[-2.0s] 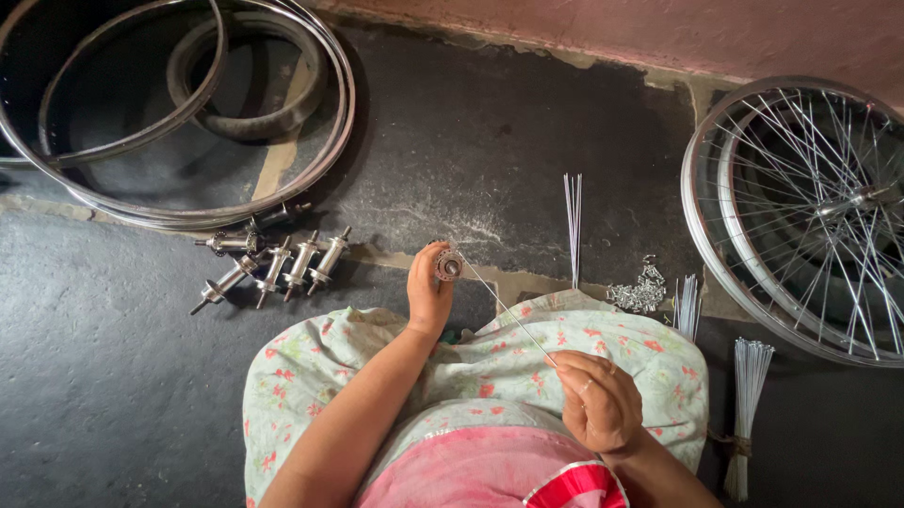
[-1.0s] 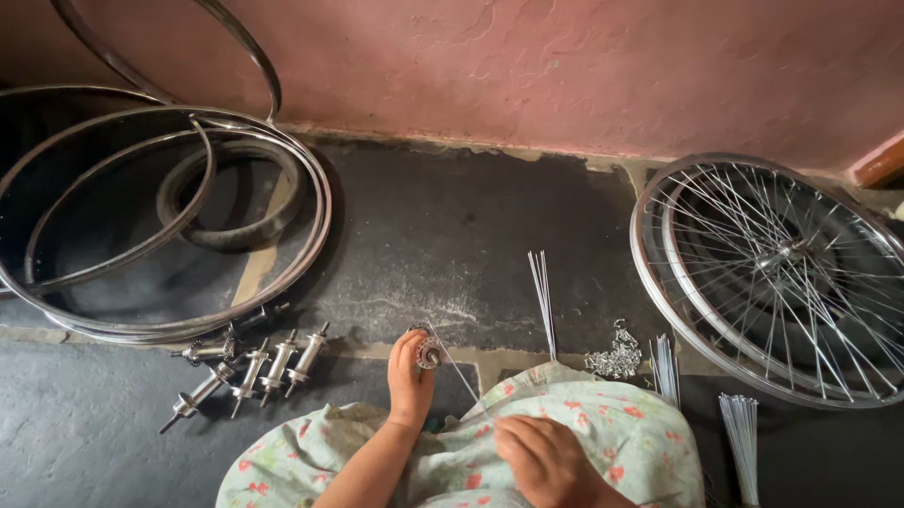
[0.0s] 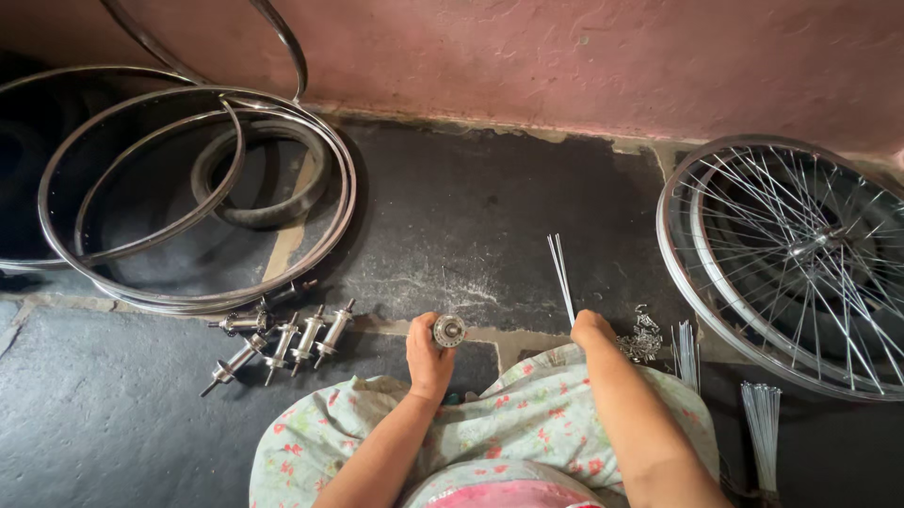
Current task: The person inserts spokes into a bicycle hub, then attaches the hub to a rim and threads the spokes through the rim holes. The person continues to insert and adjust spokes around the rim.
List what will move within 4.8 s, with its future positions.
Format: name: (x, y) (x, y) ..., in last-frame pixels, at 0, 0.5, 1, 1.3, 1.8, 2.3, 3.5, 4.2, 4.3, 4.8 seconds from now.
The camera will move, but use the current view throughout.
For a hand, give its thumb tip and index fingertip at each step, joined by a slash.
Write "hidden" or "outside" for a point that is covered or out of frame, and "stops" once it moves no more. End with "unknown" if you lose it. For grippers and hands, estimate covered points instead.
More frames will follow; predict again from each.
silver bicycle hub: (448, 332) (425, 327) (434, 291) (417, 293) (412, 290) (423, 291) (425, 296) (438, 300) (432, 296) (411, 277)
thin steel spoke: hidden hidden (343, 240) (313, 241) (264, 250) (246, 277) (245, 270) (283, 256) (305, 251) hidden
thin steel spoke: hidden (570, 269) (537, 269) (537, 351) (544, 366) (536, 347) (553, 365) (485, 367) hidden hidden
left hand: (456, 332)/(436, 314) (447, 319)/(417, 312) (466, 286)/(419, 277) (455, 279)/(400, 274) (442, 275)/(390, 277) (438, 290)/(411, 290) (444, 292)/(413, 289) (463, 300)/(427, 288) (462, 299)/(422, 284) (442, 283)/(411, 267)
right hand: (574, 325)/(576, 319) (579, 285)/(586, 287) (661, 375)/(652, 364) (669, 471)/(669, 450) (665, 475)/(664, 459) (640, 458)/(638, 453) (655, 464)/(665, 450) (549, 288)/(553, 272) (562, 307)/(569, 296) (571, 319)/(574, 319)

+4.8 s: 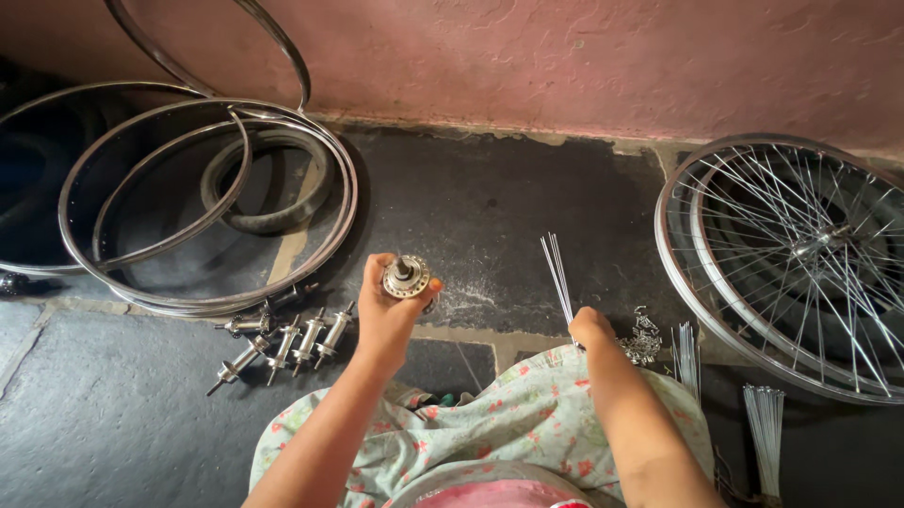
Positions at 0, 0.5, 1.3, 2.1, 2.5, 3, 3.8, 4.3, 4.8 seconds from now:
silver bicycle hub: (407, 279) (422, 307) (441, 305) (446, 320) (454, 319) (435, 291) (419, 291) (432, 303) (422, 308)
thin steel spoke: hidden hidden (333, 264) (293, 273) (308, 311) (324, 291) (338, 254) (348, 227) (295, 275)
thin steel spoke: hidden hidden (308, 317) (294, 361) (335, 380) (307, 343) (303, 316) (301, 296) (276, 334)
thin steel spoke: hidden (576, 274) (557, 331) (567, 404) (434, 254) hidden hidden (315, 264) (275, 298)
thin steel spoke: hidden hidden hidden hidden hidden hidden (557, 275) (588, 324) (563, 402)
left hand: (437, 285)/(407, 269) (425, 284)/(430, 291) (473, 316)/(460, 280) (459, 311)/(452, 273) (455, 313)/(452, 269) (457, 303)/(445, 281) (420, 288)/(426, 279) (462, 310)/(442, 271) (432, 302)/(426, 269)
right hand: (573, 321)/(576, 321) (570, 282)/(560, 279) (709, 482)/(691, 473) (658, 503)/(656, 490) (510, 345)/(513, 298) (561, 328)/(571, 320) (559, 304)/(555, 297) (672, 410)/(666, 400) outside/(705, 500)

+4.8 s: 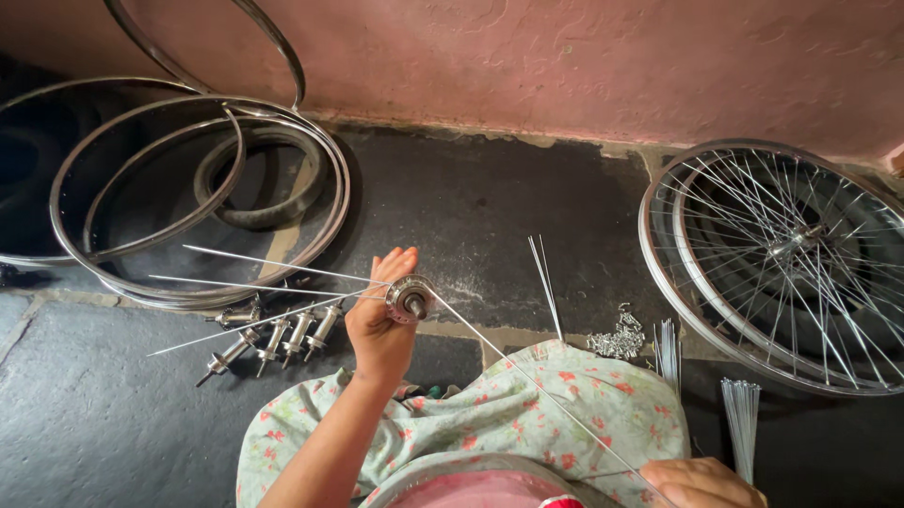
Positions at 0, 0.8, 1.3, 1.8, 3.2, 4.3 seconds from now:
thin steel spoke: (285, 265) (290, 278) (308, 274) (328, 266) (236, 262) (213, 269)
thin steel spoke: (266, 322) (271, 329) (276, 325) (268, 339) (263, 337) (248, 351)
thin steel spoke: (266, 286) (286, 306) (287, 311) (289, 309) (283, 319) (290, 310)
thin steel spoke: (548, 395) (505, 371) (471, 353) hidden hidden hidden
thin steel spoke: hidden hidden hidden (545, 280) (546, 390) (529, 402)
left hand: (420, 294)/(414, 261) (427, 304)/(427, 269) (428, 307)/(420, 267) (427, 301)/(418, 291) (429, 303)/(419, 277) (412, 305)/(408, 269)
right hand: (677, 507)/(683, 488) (520, 279)/(520, 255) (548, 330)/(561, 321) (549, 301)/(556, 291) (638, 486)/(656, 477) (623, 491)/(638, 492)

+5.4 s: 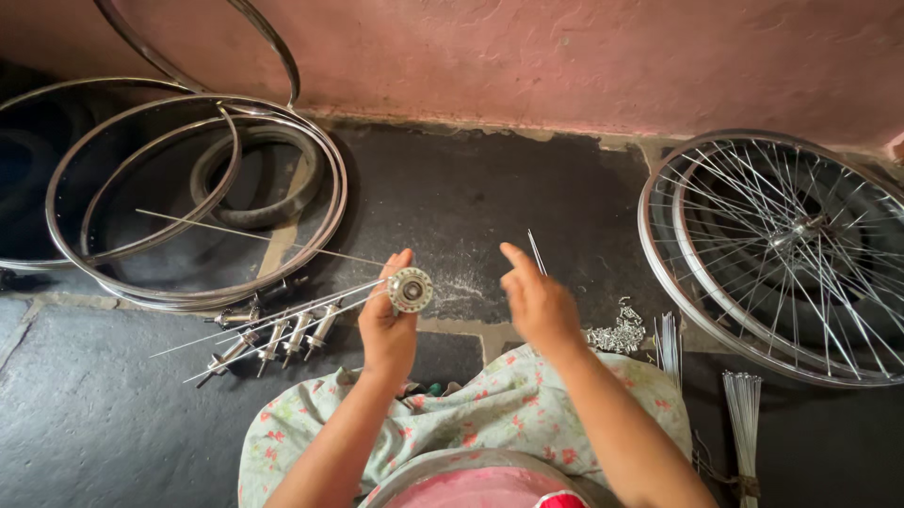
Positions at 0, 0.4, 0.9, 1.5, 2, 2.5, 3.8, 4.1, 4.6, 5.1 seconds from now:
silver bicycle hub: (410, 291) (399, 276) (391, 265) (393, 258) (409, 269) (417, 276) stops
thin steel spoke: (261, 238) (356, 236) (243, 219) (266, 189) (287, 163) (292, 162) (285, 180) (282, 189) stops
thin steel spoke: (493, 375) (476, 365) hidden hidden hidden hidden hidden hidden hidden hidden
thin steel spoke: hidden (542, 268) (542, 274) (568, 260) (666, 347) (675, 327) (442, 330) hidden hidden hidden
thin steel spoke: hidden hidden hidden hidden hidden hidden hidden (541, 271) (536, 265) (540, 242)
thin steel spoke: hidden hidden hidden hidden hidden hidden hidden (538, 273) (516, 277) (514, 296)
left hand: (416, 299)/(415, 266) (412, 288)/(397, 246) (403, 281)/(400, 251) (392, 295)/(400, 233) (399, 294)/(421, 247) (403, 295)/(429, 254) (403, 303)/(429, 259) (403, 308)/(427, 260) stops
right hand: (510, 281)/(509, 249) (547, 300)/(549, 287) (561, 321)/(559, 318) (589, 279)/(590, 264) outside/(869, 378) outside/(840, 351) (538, 305)/(545, 297) (557, 310)/(553, 306) (547, 306)/(552, 303) (547, 290)/(550, 275)

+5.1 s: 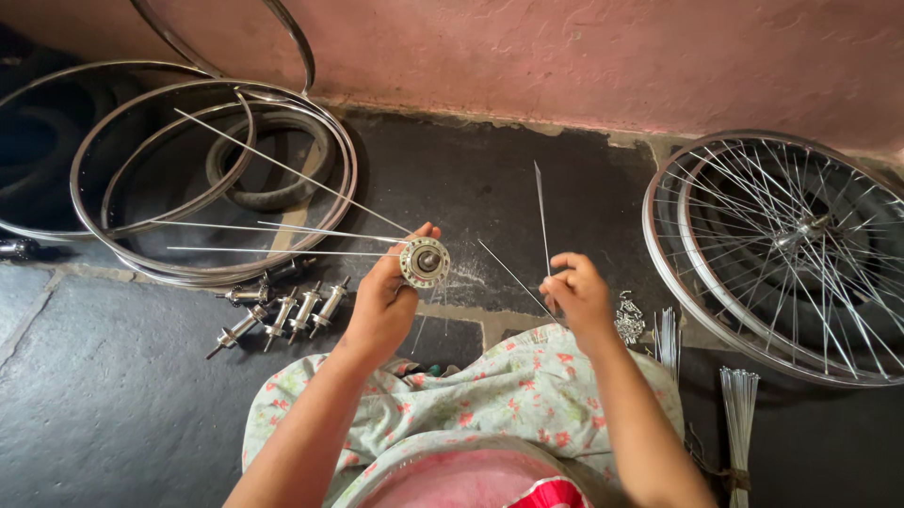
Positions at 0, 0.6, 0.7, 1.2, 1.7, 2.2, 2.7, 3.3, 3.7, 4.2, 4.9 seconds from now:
silver bicycle hub: (424, 262) (437, 274) (437, 275) (441, 279) (450, 280) (435, 277) (426, 279) (435, 274) (451, 278) (456, 286) (460, 290)
thin steel spoke: (292, 171) (277, 173) (281, 177) (292, 180) (309, 183) (297, 193) (285, 202) (290, 206) (294, 206) (290, 206) (304, 213)
thin steel spoke: (544, 233) (714, 429) (655, 415) (663, 360) (506, 258) hidden hidden hidden hidden hidden hidden
thin steel spoke: (517, 279) (517, 279) (517, 279) (517, 279) (517, 279) (517, 279) (515, 268) (553, 193) (656, 328) (650, 363) (461, 342)
left hand: (407, 293)/(432, 240) (412, 298)/(440, 259) (413, 297)/(441, 260) (415, 303)/(447, 260) (420, 308)/(455, 259) (410, 305)/(439, 253) (405, 306)/(430, 266) (431, 312)/(441, 258) (474, 313)/(462, 268) (478, 315)/(465, 270) (482, 321)/(468, 277)
right hand: (549, 281)/(552, 265) (815, 450)/(799, 432) (845, 447)/(843, 422) (798, 370)/(765, 360) (525, 238)/(510, 245) (527, 286)/(529, 279) (537, 298)/(543, 293) (619, 244)/(609, 229) (783, 306)/(775, 315) (708, 313)/(693, 316) (539, 297)/(529, 300)

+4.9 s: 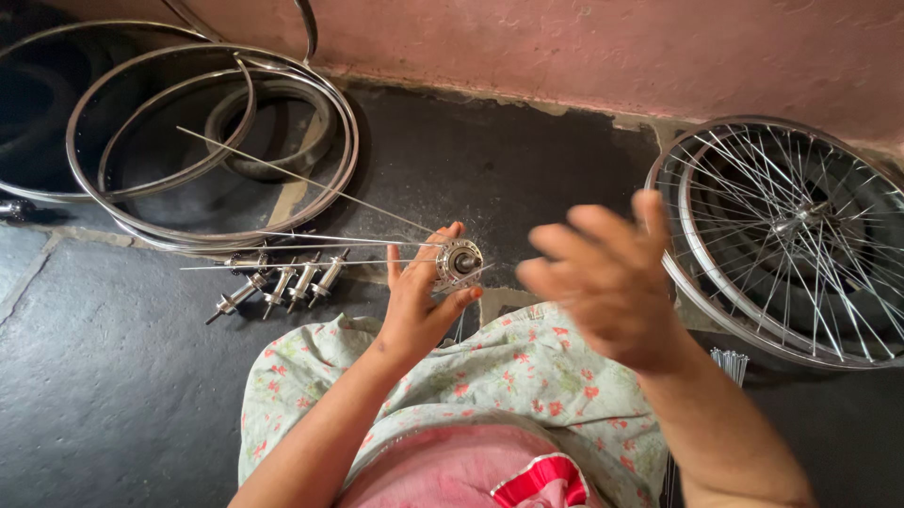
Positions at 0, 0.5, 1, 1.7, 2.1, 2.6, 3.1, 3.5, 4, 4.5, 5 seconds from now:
silver bicycle hub: (459, 262) (471, 268) (464, 265) (464, 264) (461, 269) (468, 273) (466, 272) (476, 282) (475, 294) (469, 286) (463, 279)
thin steel spoke: (305, 179) (320, 193) (302, 209) (295, 218) hidden hidden hidden hidden hidden hidden hidden
thin steel spoke: hidden hidden hidden (738, 312) (656, 309) (656, 298) (570, 330) (526, 293) (524, 296) (543, 269) (563, 240)
left hand: (480, 293)/(468, 250) (485, 300)/(479, 252) (481, 295)/(473, 254) (485, 294)/(471, 246) (485, 301)/(474, 266) (489, 302)/(477, 263) (486, 301)/(476, 262) (494, 317)/(486, 262) (489, 330)/(489, 262) (481, 323)/(484, 264) (476, 315)/(477, 258)
right hand: (539, 267)/(528, 267) (658, 338)/(665, 337) (646, 365)/(661, 370) (752, 326)/(733, 319) (655, 316)/(642, 323) (570, 300)/(562, 307) (540, 276)/(541, 290) (527, 282)/(522, 269) (518, 284)/(516, 277) (482, 319)/(472, 306) (532, 255)/(533, 243)

